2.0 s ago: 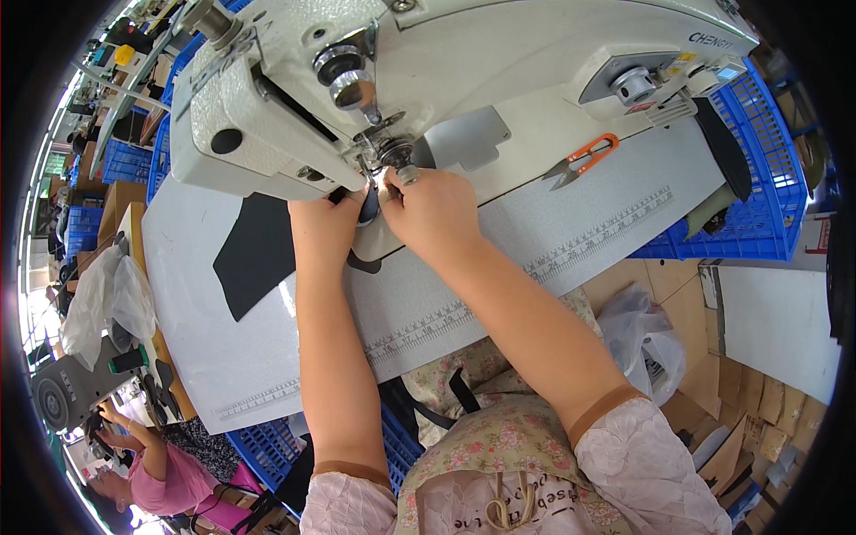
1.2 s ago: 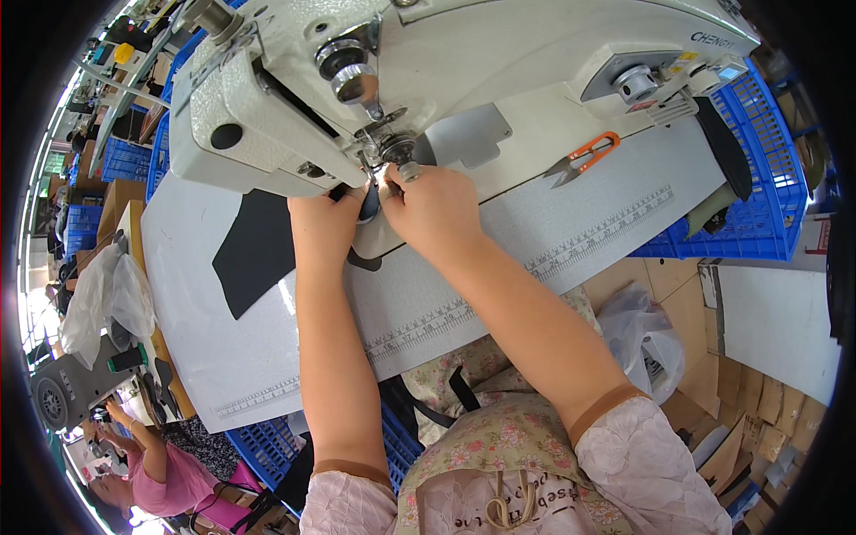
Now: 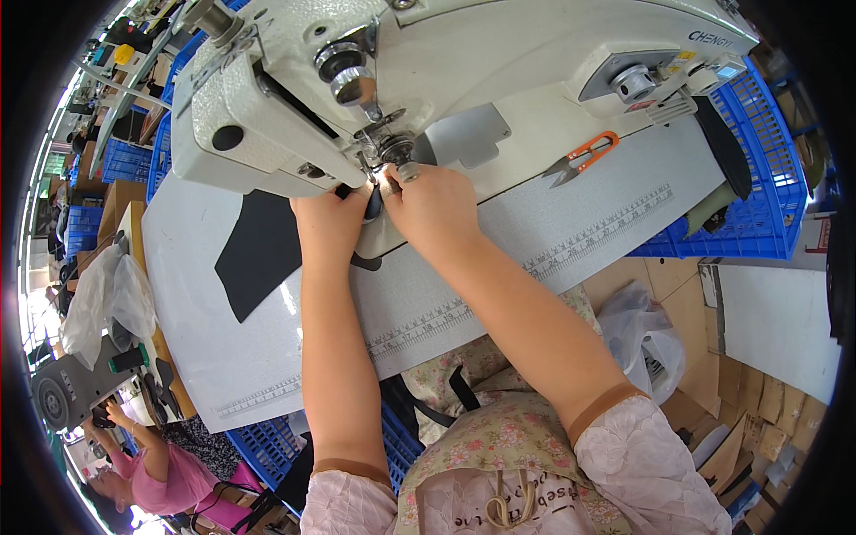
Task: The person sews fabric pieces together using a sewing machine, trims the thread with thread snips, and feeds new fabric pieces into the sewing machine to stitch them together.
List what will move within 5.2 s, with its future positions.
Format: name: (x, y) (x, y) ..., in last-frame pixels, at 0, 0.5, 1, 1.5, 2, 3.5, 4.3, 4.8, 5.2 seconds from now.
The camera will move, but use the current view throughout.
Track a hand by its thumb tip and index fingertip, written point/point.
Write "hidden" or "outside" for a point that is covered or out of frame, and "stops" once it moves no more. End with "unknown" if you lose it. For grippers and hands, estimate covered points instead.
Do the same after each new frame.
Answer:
black fabric panel with grey lining: (266, 238) (265, 241) (242, 250) (246, 228) (250, 226) (255, 230) (272, 231) stops
left hand: (362, 183)/(355, 172) (346, 171)/(337, 166) (256, 180)/(266, 167) (328, 207)/(316, 205) (354, 198)/(352, 195) (326, 168)/(316, 152) (358, 260)/(377, 228) (365, 265)/(374, 233) (391, 218)/(369, 223)
right hand: (387, 186)/(398, 182) (384, 193)/(391, 184) (393, 200)/(393, 195) (392, 201)/(385, 191) (392, 207)/(373, 190) (400, 210)/(385, 198) (447, 201)/(436, 194) (456, 213)/(436, 203) (455, 214)/(434, 203)

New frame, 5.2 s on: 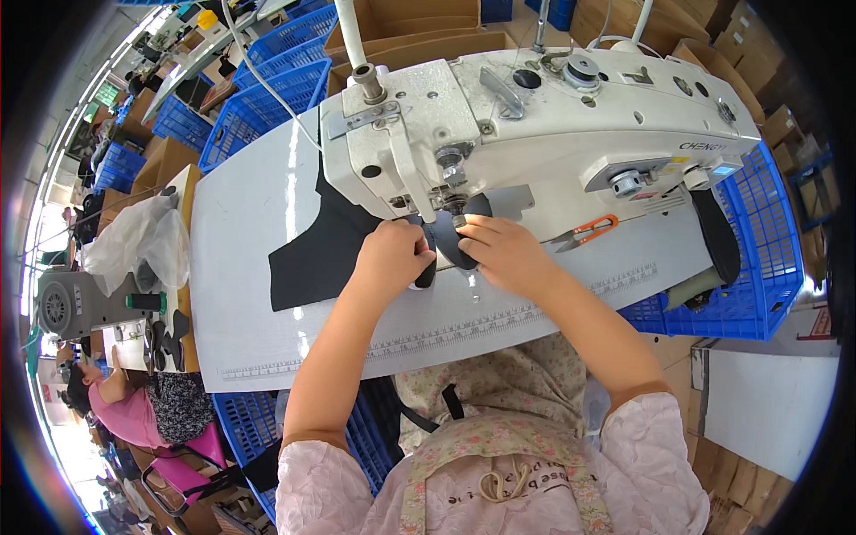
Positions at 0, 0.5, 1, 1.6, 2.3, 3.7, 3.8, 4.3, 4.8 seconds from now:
black fabric panel with grey lining: (337, 233) (333, 228) (321, 232) (335, 228) (335, 227) (331, 218) (331, 216) stops
left hand: (432, 249)/(414, 249) (417, 253)/(405, 251) (400, 222)/(391, 212) (403, 288)/(416, 248) (401, 275)/(417, 236) (410, 260)/(420, 242) (413, 257)/(421, 243) (415, 250)/(418, 243) (415, 250)/(416, 241)
right hand: (480, 258)/(467, 246) (479, 259)/(467, 247) (479, 257)/(467, 247) (479, 256)/(466, 245) (476, 247)/(459, 232) (473, 240)/(457, 227) (473, 240)/(458, 228) (471, 240)/(459, 227) (468, 242)/(465, 237)

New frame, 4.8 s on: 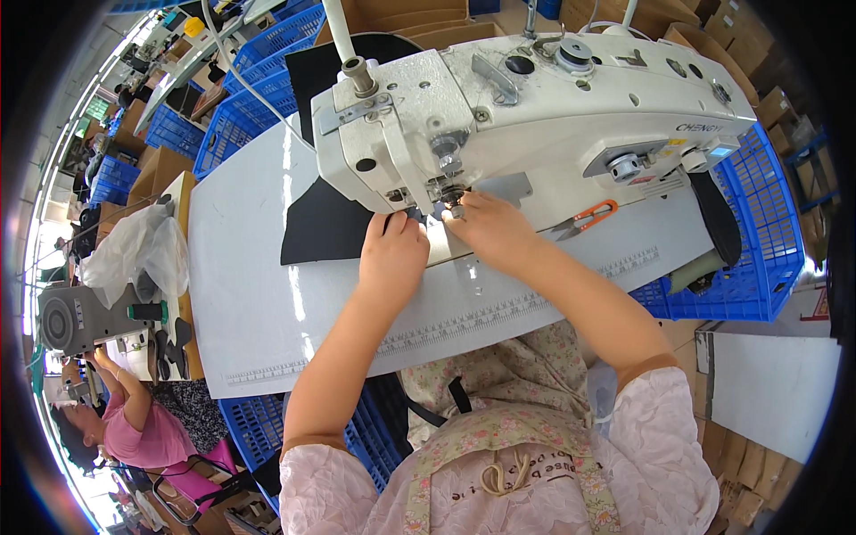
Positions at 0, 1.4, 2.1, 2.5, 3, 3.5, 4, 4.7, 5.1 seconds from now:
black fabric panel with grey lining: (333, 211) (332, 210) (321, 209) (365, 204) (366, 205) (382, 203) (385, 193) (387, 190) (363, 192)
orange thread snips: (584, 219) (584, 219) (584, 226) (576, 231) (582, 232) (582, 232) (582, 232) (582, 232) (558, 238)
left hand: (414, 244)/(414, 235) (414, 238)/(419, 221) (371, 191)/(371, 186) (337, 197)/(332, 188) (352, 195)/(347, 186) (348, 184)/(338, 168) (352, 155)/(345, 137) (331, 140)/(345, 129) (335, 139)/(346, 129)
right hand: (467, 233)/(464, 228) (454, 239)/(442, 226) (593, 231)/(585, 212) (583, 242)/(583, 235) (517, 242)/(514, 236) (444, 211)/(437, 204) (441, 190)/(426, 189) (457, 200)/(441, 198) (562, 252)/(566, 243)

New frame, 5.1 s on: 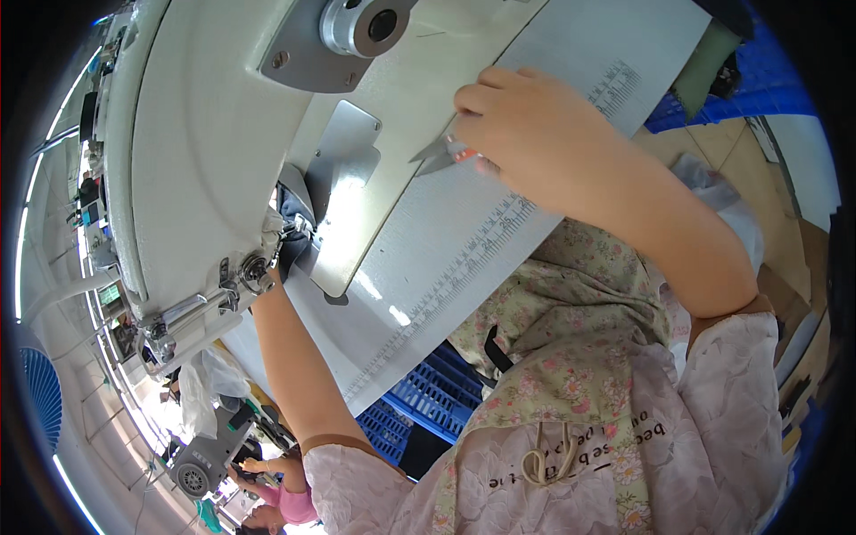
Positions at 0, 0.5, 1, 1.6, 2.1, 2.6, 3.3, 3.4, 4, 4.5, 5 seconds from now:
black fabric panel with grey lining: (294, 221) (297, 211) (297, 237) (294, 241) (293, 243) (279, 280) (243, 294) (245, 292) (262, 281) stops
orange thread snips: (460, 151) (330, 210) hidden hidden hidden (462, 124) (491, 112) (495, 110) (521, 99) stops
left hand: (233, 211)/(235, 191) (240, 208)/(241, 189) (248, 213)/(248, 198) (249, 222)/(249, 210) (248, 230)/(249, 221) (256, 316)/(257, 315) (316, 275)/(300, 253) (314, 261)/(301, 238) (330, 250)/(330, 242) (334, 252)/(331, 235) (338, 255)/(333, 238)
right hand: (484, 160)/(480, 145) (353, 214)/(360, 204) (323, 202)/(314, 190) (305, 202)/(301, 200) (305, 206)/(300, 202) (478, 129)/(462, 113) (358, 187)/(336, 189) (348, 187)/(332, 185) (371, 185)/(359, 183) (376, 189)/(371, 190) (378, 194)/(375, 192)

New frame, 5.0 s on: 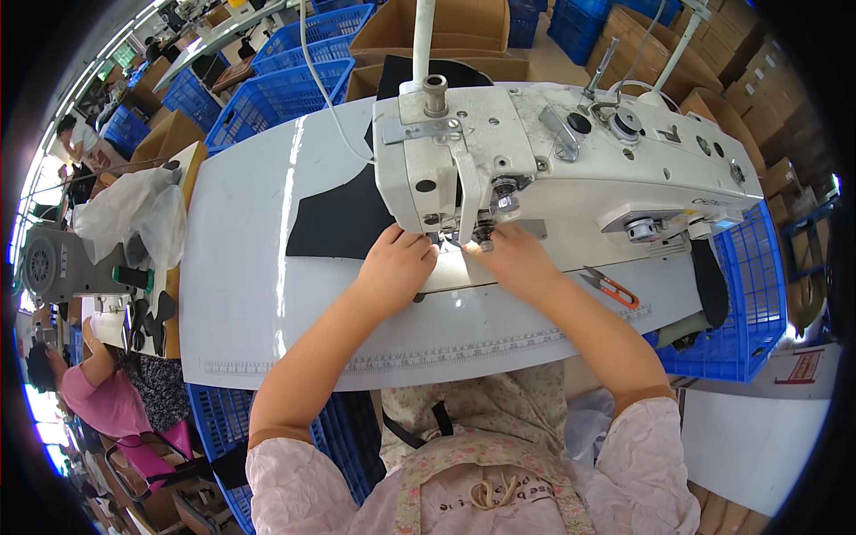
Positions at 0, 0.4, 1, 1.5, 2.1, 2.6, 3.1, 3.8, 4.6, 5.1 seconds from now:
black fabric panel with grey lining: (348, 217) (350, 216) (354, 211) (348, 202) (352, 228) (350, 225) (350, 227) (354, 230) (355, 227) (362, 237)
left hand: (423, 264)/(430, 250) (426, 269)/(429, 259) (429, 262)/(431, 256) (405, 253)/(419, 234) (419, 275)/(416, 271) (419, 269)/(426, 254) (423, 271)/(430, 252) (425, 273)/(431, 259) (425, 270)/(436, 247) (416, 289)/(417, 282)
right hand: (489, 259)/(489, 256) (481, 261)/(477, 256) (466, 260)/(462, 252) (505, 246)/(494, 228) (489, 261)/(485, 254) (494, 255)/(486, 247) (491, 259)/(487, 253) (476, 264)/(470, 256) (483, 260)/(478, 250) (483, 269)/(481, 264)

